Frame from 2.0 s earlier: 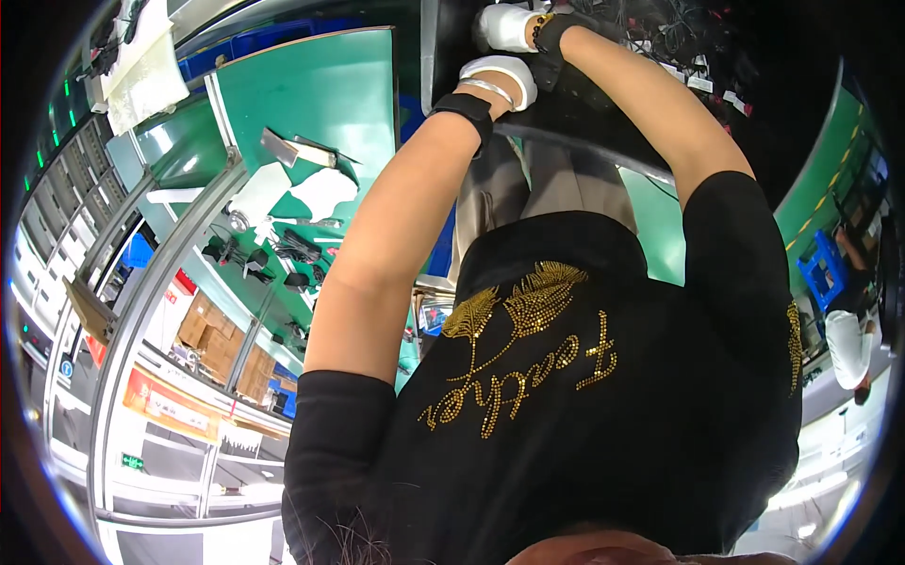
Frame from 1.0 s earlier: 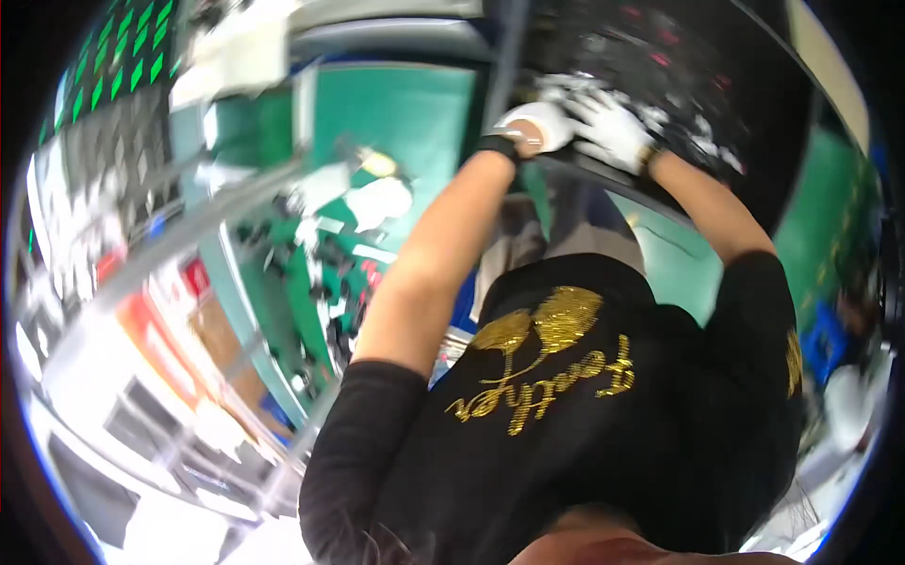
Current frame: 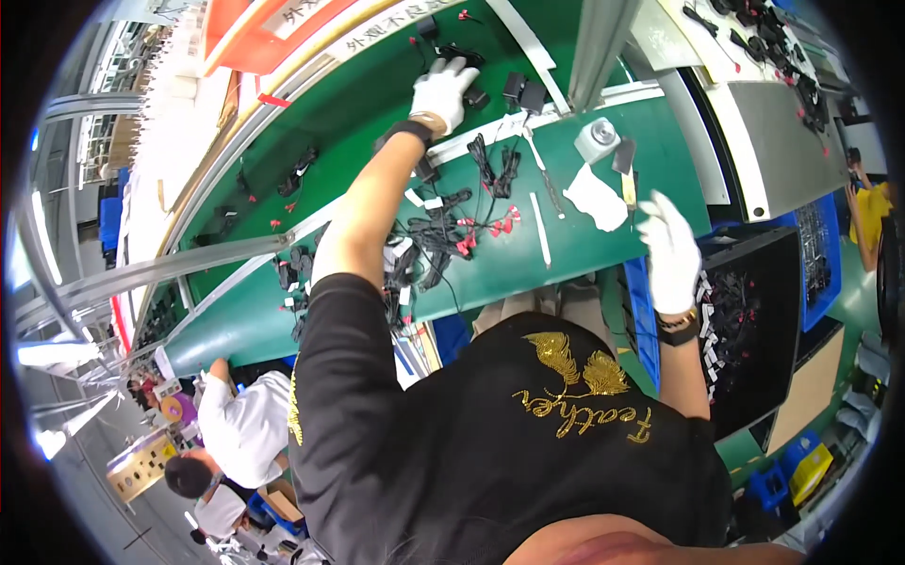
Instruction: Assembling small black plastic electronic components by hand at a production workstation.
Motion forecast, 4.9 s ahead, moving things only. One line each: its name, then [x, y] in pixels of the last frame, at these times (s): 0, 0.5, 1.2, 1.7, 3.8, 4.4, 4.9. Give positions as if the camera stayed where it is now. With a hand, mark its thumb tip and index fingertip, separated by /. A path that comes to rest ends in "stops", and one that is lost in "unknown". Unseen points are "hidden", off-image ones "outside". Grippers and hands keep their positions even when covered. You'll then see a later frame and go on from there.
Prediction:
black power adapter with cable: [475, 99] [380, 120] [322, 189] [405, 278] [477, 296] [619, 247] [809, 354]
black power adapter with cable: [427, 27] [421, 46] [411, 77] [466, 238] [556, 235] [675, 206] [802, 336]
left hand: [456, 92]/[475, 70] [403, 125]/[417, 113] [341, 199]/[359, 165] [477, 278]/[423, 218] [392, 178]/[452, 154] [535, 312]/[558, 320] [528, 310]/[536, 307]
right hand: [656, 223]/[657, 195] [455, 53]/[450, 38] [419, 57]/[405, 71] [490, 261]/[453, 230] [539, 257]/[525, 208] [737, 214]/[642, 186] [829, 363]/[831, 326]

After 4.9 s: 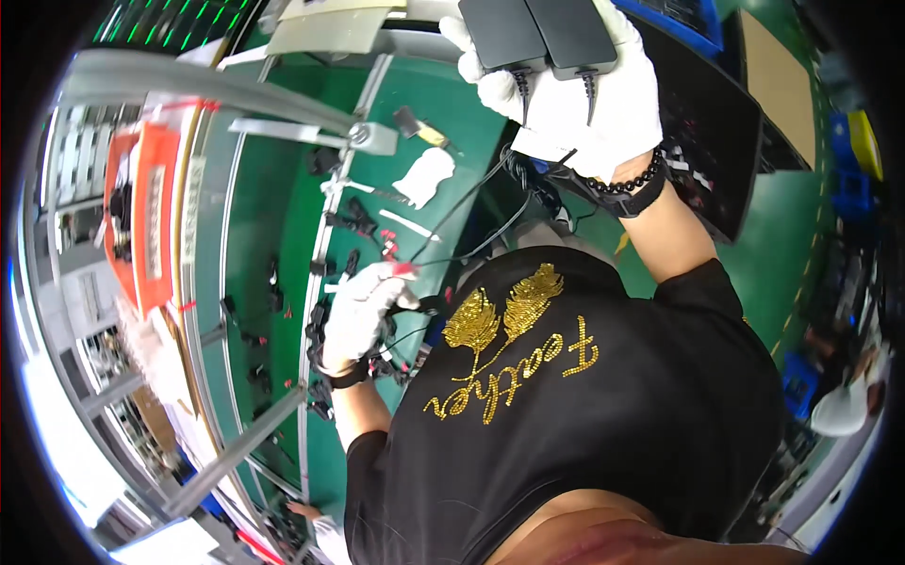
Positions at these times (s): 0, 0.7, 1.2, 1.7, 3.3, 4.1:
black power adapter with cable: hidden hidden hidden hidden [321, 163] [288, 223]
left hand: [399, 282]/[410, 274] [683, 61]/[679, 59] [658, 143]/[658, 131] [540, 200]/[538, 189] [294, 269]/[270, 274] [248, 321]/[251, 291]
right hand: outside [766, 92]/[772, 46] [686, 208]/[666, 194] [695, 208]/[676, 189] [335, 188]/[333, 167] [277, 210]/[278, 220]

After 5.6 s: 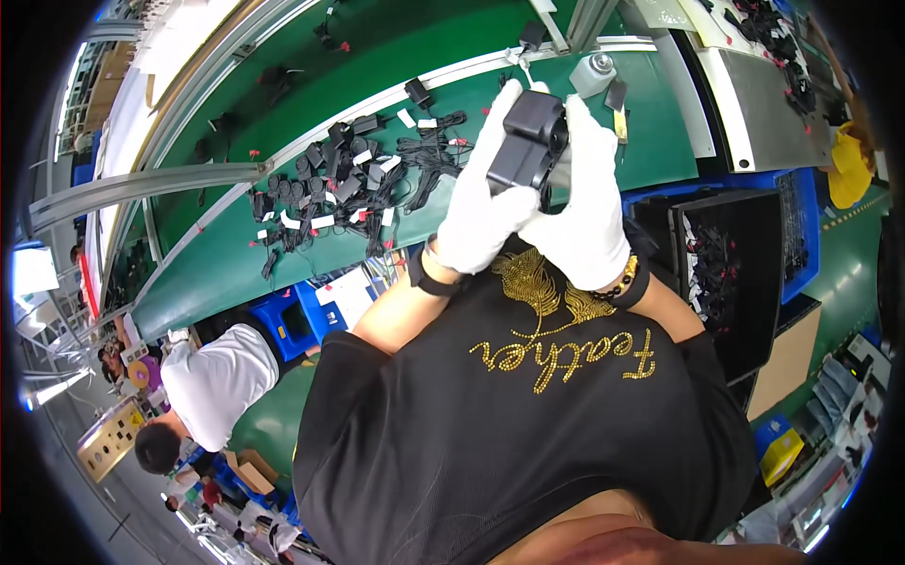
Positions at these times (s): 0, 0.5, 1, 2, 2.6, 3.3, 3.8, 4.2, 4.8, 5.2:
black power adapter with cable: [518, 162] [504, 196] [525, 234] [585, 180] [714, 216] [789, 249] hidden hidden hidden hidden
black power adapter with cable: [536, 117] [552, 199] [571, 230] [583, 138] [721, 205] [795, 263] hidden hidden hidden hidden
black power adapter with cable: [417, 92] [417, 92] [417, 92] [417, 92] [417, 92] [417, 92] [417, 92] [417, 92] [425, 81] [366, 100]
black power adapter with cable: [533, 34] [533, 34] [533, 34] [533, 34] [533, 34] [533, 34] [533, 34] [533, 34] [534, 39] [513, 40]
left hand: [534, 183]/[502, 88] [469, 163]/[551, 147] [506, 222]/[554, 166] [587, 207]/[579, 139] [625, 170]/[636, 129] [551, 177]/[554, 169] [536, 241]/[534, 231] [481, 184]/[464, 160] [424, 79]/[419, 72] [324, 100]/[389, 73]
right hand: [509, 212]/[570, 102] [548, 161]/[511, 144] [541, 196]/[515, 178] [562, 231]/[595, 118] [658, 167]/[597, 142] [780, 270]/[814, 223] [667, 228]/[658, 208] [695, 230]/[699, 204] [538, 58]/[547, 41] [484, 45]/[496, 17]

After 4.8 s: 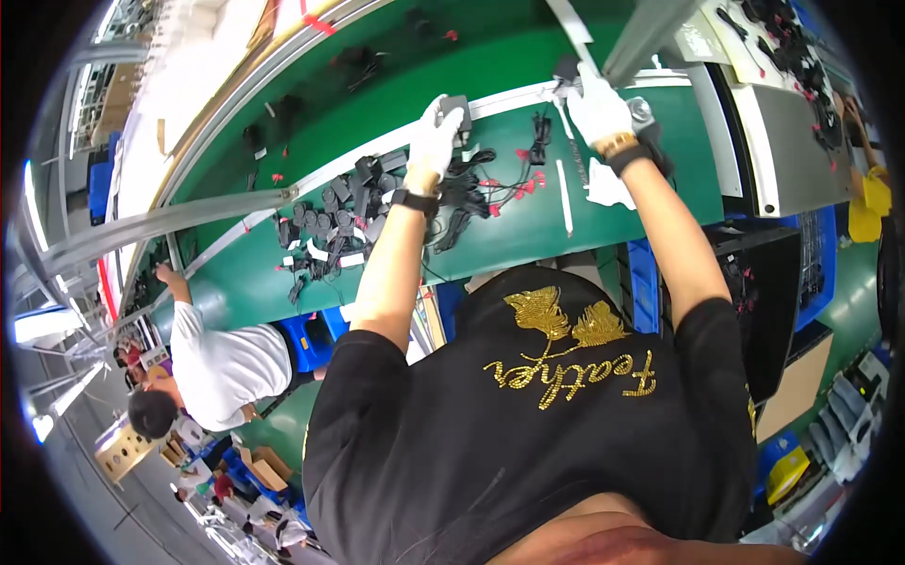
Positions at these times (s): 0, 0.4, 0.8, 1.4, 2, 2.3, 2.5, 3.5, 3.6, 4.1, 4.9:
black power adapter with cable: [454, 113] [391, 154] [418, 166] [529, 207] [546, 258] [554, 260] [544, 215] [594, 164] [586, 170] [634, 269] hidden
black power adapter with cable: [568, 71] [551, 80] [521, 98] [589, 204] [596, 235] [596, 233] [578, 186] [642, 182] [636, 187] [665, 294] hidden
black power adapter with cable: hidden hidden hidden hidden hidden hidden hidden [408, 33] [408, 33] [412, 22] [455, 84]
left hand: [453, 112]/[447, 102] [351, 152]/[419, 121] [383, 148]/[450, 148] [507, 194]/[540, 171] [597, 268]/[553, 208] [582, 251]/[556, 211] [577, 224]/[545, 178] [484, 28]/[482, 22] [476, 35]/[469, 34] [443, 38]/[433, 36] [455, 116]/[444, 114]
right hand: [571, 92]/[581, 71] [514, 69]/[527, 39] [558, 115]/[524, 64] [619, 199]/[601, 160] [588, 261]/[608, 192] [593, 225]/[589, 167] [550, 238]/[592, 162] [680, 175]/[608, 126] [679, 177]/[603, 127] [672, 304]/[619, 250] [716, 296]/[711, 272]

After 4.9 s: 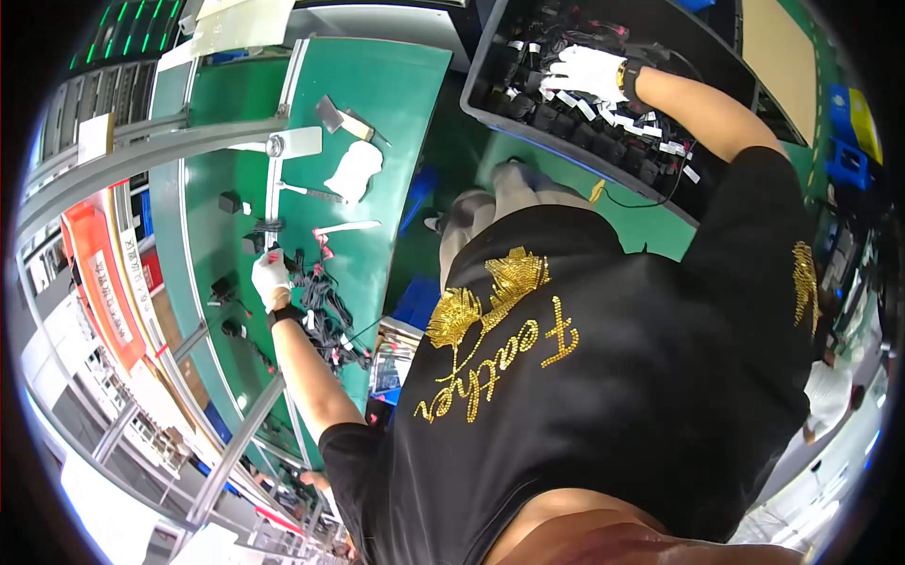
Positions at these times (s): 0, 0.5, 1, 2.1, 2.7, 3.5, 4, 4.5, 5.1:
black power adapter with cable: hidden [295, 243] [300, 242] [256, 329] [272, 335] [283, 348] [289, 323] [284, 340] [282, 327]
black power adapter with cable: [254, 243] [272, 213] [272, 213] [223, 264] [263, 306] [259, 336] [289, 301] [289, 332] [251, 313]
left hand: [278, 252]/[276, 256] [363, 276]/[364, 265] [310, 230]/[293, 236] [246, 346]/[240, 309] [281, 329]/[258, 314] [299, 321]/[258, 327] [298, 311]/[288, 289] [303, 327]/[281, 297] [288, 304]/[249, 317]
right hand: [580, 84]/[543, 77] [571, 86]/[540, 73] [319, 190]/[298, 170] [235, 275]/[250, 248] [287, 317]/[260, 280] [275, 339]/[236, 328] [328, 407]/[305, 403] [266, 317]/[266, 320] [298, 341]/[241, 281]

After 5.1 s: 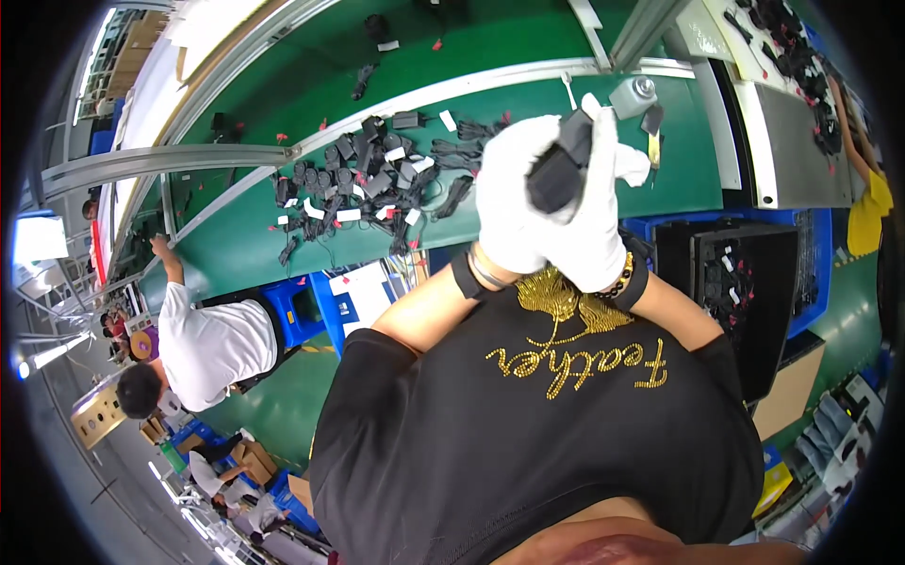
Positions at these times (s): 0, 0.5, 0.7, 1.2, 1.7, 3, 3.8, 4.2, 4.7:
black power adapter with cable: [553, 181] [577, 107] [580, 100] [563, 100] [609, 116] hidden hidden hidden hidden
black power adapter with cable: [574, 137] [622, 128] [623, 123] [611, 128] [659, 157] hidden hidden hidden hidden
black power adapter with cable: hidden hidden hidden [440, 10] [440, 21] [540, 155] [516, 122] [441, 108] [462, 143]
black power adapter with cable: hidden hidden hidden hidden hidden hidden [551, 153] [551, 147] [581, 184]
left hand: [575, 177]/[549, 127] [469, 2]/outside outside [445, 34]/[416, 27] [437, 42]/[436, 41] [493, 192]/[511, 189] [524, 133]/[508, 115] [460, 111]/[454, 96] [491, 164]/[448, 98]
right hand: [522, 200]/[598, 111] [667, 102]/[587, 72] [663, 102]/[577, 69] [661, 101]/[574, 68] [726, 146]/[616, 82] [703, 321]/[698, 297] [571, 181]/[577, 160] [571, 145]/[546, 122] [569, 218]/[569, 161]

